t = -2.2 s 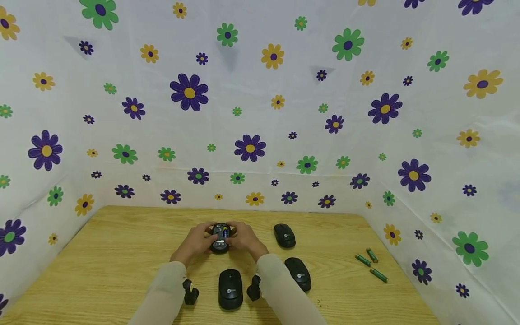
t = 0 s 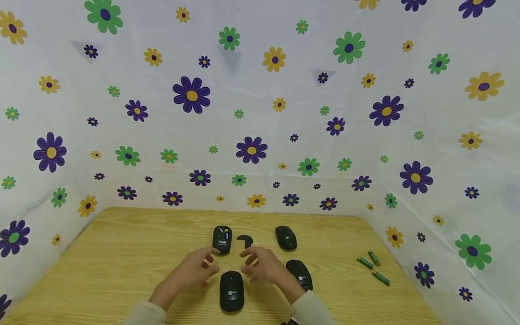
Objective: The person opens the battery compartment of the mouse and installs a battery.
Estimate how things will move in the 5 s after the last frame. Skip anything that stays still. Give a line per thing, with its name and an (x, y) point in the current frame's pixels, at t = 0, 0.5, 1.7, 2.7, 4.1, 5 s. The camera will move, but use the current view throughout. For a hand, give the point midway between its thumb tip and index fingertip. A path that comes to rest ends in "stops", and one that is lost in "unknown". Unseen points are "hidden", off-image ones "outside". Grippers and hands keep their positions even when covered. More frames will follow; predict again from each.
black wireless mouse: (232, 291) (232, 291) (232, 282) (232, 269) (237, 259) (235, 268)
left hand: (223, 258) (229, 268) (233, 266) (235, 254) stops
right hand: (243, 260) (241, 270) (237, 269) (230, 266) (244, 247) (241, 251)

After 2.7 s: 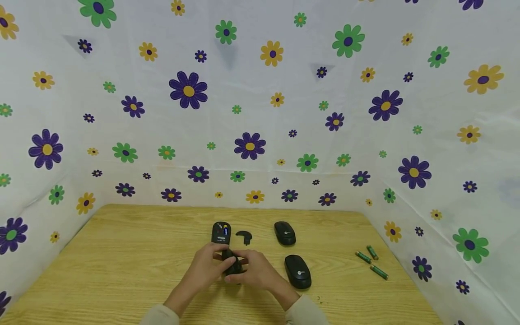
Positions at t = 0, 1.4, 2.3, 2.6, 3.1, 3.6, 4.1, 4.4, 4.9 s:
black wireless mouse: (232, 265) (236, 255) (233, 263) (231, 265) (231, 265) (230, 269) (228, 272) stops
black battery cover: hidden (246, 244) (238, 249) (236, 251) (236, 250) (234, 254) (232, 257) stops
left hand: (234, 250) (233, 250) (235, 253) (236, 253) (234, 253) (233, 257) (231, 259) stops
right hand: (229, 262) (243, 243) (240, 247) (238, 247) (237, 249) (236, 253) (233, 256) (231, 258) (230, 258)

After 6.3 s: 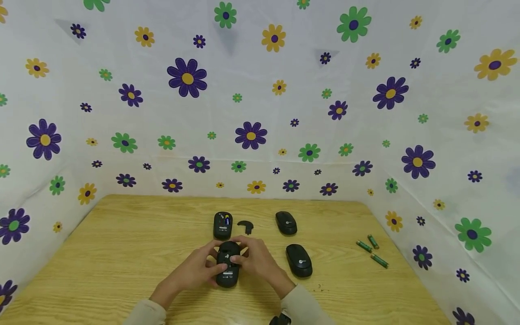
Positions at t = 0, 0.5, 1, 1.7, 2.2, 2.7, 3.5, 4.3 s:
black wireless mouse: (227, 266) (228, 267) (226, 266) (218, 262) stops
black battery cover: (232, 247) (235, 242) (239, 237) (249, 247) (247, 255) (248, 257) (248, 260) (248, 262)
left hand: (231, 252) (232, 251) (229, 252) (222, 249) stops
right hand: (232, 248) (236, 242) (239, 236) (249, 244) (248, 253) (248, 255) (249, 257) (252, 254)

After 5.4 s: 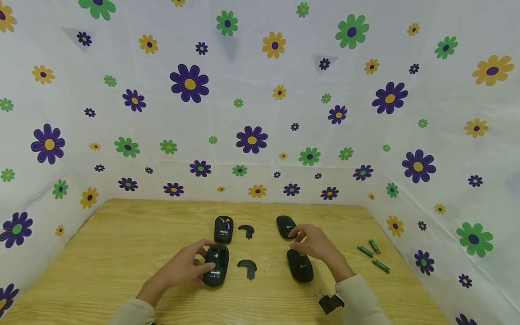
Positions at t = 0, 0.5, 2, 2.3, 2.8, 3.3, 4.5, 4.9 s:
green battery: (366, 251) (366, 251) (366, 251) (366, 251) (363, 251) (357, 247) (317, 235) (307, 236)
right hand: (291, 240) (310, 236) (354, 237) (356, 238) (355, 242) (352, 243) (314, 227) (303, 228)

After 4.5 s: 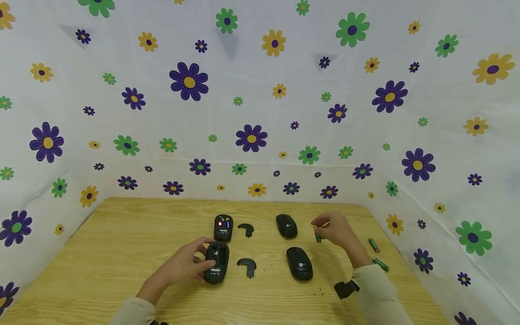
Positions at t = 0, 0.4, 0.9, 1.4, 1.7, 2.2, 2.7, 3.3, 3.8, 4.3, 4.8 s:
green battery: (317, 234) (306, 234) (287, 235) (272, 234) (260, 237) (245, 242) (234, 246) (228, 252) (226, 256) stops
right hand: (313, 226) (302, 227) (285, 227) (271, 226) (259, 228) (244, 235) (234, 237) (229, 241) (229, 244) (228, 239) (226, 246)

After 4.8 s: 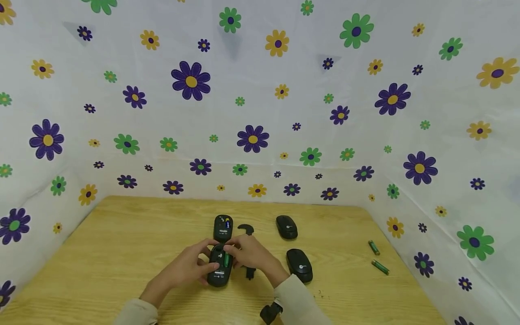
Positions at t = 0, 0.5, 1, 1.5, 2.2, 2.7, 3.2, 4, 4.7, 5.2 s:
left hand: (224, 253) (224, 252) (223, 253) (223, 254) (220, 256) (217, 256) (216, 255) (215, 245) (268, 226) (284, 222)
right hand: (226, 246) (226, 247) (226, 248) (226, 248) (222, 253) (220, 253) (221, 253) (233, 245) (283, 221) (292, 221)

